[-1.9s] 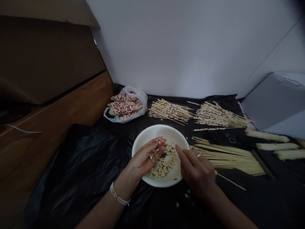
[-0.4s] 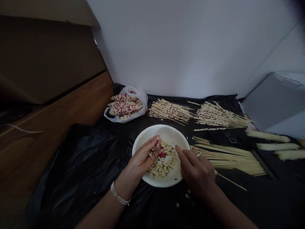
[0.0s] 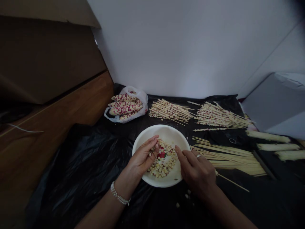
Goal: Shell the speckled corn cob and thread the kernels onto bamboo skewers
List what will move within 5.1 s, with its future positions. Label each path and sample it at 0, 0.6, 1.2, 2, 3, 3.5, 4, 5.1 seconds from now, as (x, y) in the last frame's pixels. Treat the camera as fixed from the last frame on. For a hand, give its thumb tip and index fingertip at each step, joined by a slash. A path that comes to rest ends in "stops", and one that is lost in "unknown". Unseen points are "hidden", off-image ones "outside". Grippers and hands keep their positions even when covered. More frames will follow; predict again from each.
left hand: (157, 142)/(156, 136) (159, 141)/(158, 137) (162, 145)/(162, 141) (160, 146)/(161, 138) (158, 142)/(157, 136) (156, 143)/(155, 135) (157, 142)/(156, 136) (158, 141)/(158, 137)

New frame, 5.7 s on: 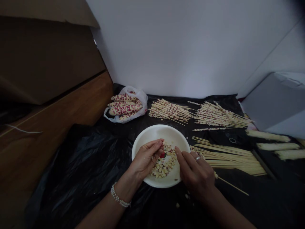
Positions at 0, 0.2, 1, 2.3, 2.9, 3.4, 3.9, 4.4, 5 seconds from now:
bamboo skewer with corn kernels: (204, 167) (204, 168) (196, 153) (204, 159) (210, 163) (209, 163) (209, 163) (204, 162) (206, 165)
handful of corn kernels: (154, 154) (154, 155) (148, 146) (157, 156) (157, 155) (165, 162) (148, 149) (156, 153) (156, 153)
left hand: (162, 143)/(163, 141) (161, 142)/(162, 140) (148, 136)/(148, 132) (163, 145)/(164, 141) (168, 156)/(174, 155) (179, 191)/(173, 181) (153, 139)/(154, 145) (159, 144)/(160, 141) (160, 143)/(161, 141)
right hand: (182, 159)/(175, 147) (181, 159)/(174, 147) (204, 161)/(201, 166) (180, 157)/(178, 144) (187, 154)/(180, 143) (187, 155)/(179, 143) (186, 154)/(180, 142) (185, 155)/(177, 143) (185, 156)/(176, 144)

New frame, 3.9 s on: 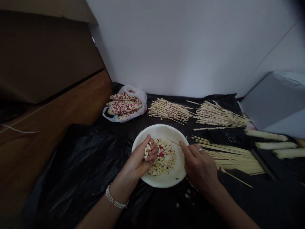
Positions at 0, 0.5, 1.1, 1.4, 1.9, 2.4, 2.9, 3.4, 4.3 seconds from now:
bamboo skewer with corn kernels: (210, 163) (205, 162) (207, 165) (206, 164) (207, 167) (207, 169) (207, 169) (206, 167) (208, 171)
handful of corn kernels: (149, 149) (157, 153) (156, 153) (157, 153) (154, 155) (156, 156) (156, 154) (155, 154) (157, 158)
left hand: (154, 139)/(154, 145) (160, 144)/(160, 141) (161, 143)/(161, 141) (160, 144)/(161, 140) (161, 144)/(160, 140) (163, 144)/(162, 141) (163, 143)/(164, 139) (162, 144)/(162, 141) (168, 149)/(169, 148)
right hand: (187, 153)/(180, 142) (186, 155)/(178, 143) (186, 156)/(176, 144) (186, 156)/(176, 144) (186, 157)/(177, 145) (186, 158)/(177, 146) (185, 159)/(176, 145) (185, 158)/(176, 145) (183, 161)/(175, 149)

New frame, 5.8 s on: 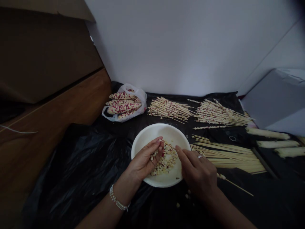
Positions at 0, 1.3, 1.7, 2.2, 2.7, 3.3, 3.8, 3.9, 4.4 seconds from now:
left hand: (159, 144)/(160, 138) (162, 144)/(163, 140) (165, 148)/(166, 144) (163, 150)/(166, 140) (161, 144)/(163, 139) (160, 145)/(160, 138) (160, 143)/(158, 140) stops

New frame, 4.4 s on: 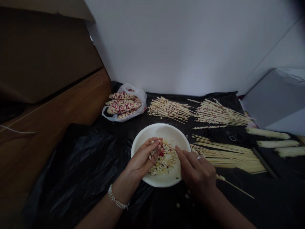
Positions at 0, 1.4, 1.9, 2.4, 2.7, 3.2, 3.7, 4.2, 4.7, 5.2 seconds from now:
left hand: (159, 143)/(156, 140) (163, 145)/(163, 142) (158, 141)/(163, 139) (160, 144)/(162, 140) (160, 143)/(161, 138) (160, 143)/(162, 138) (160, 143)/(161, 139) (162, 144)/(163, 141) (161, 143)/(164, 141) (161, 148)/(163, 138)

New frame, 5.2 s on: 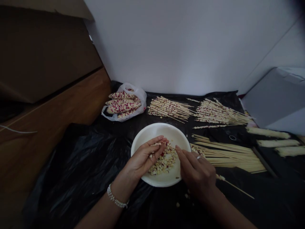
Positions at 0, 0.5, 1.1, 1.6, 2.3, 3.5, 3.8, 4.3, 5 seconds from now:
left hand: (161, 148)/(163, 137) (158, 142)/(162, 137) (157, 140)/(159, 137) (158, 149)/(160, 136) (158, 140)/(159, 136) (159, 142)/(161, 138) (159, 142)/(161, 138) (161, 142)/(162, 139) (163, 144)/(165, 141)

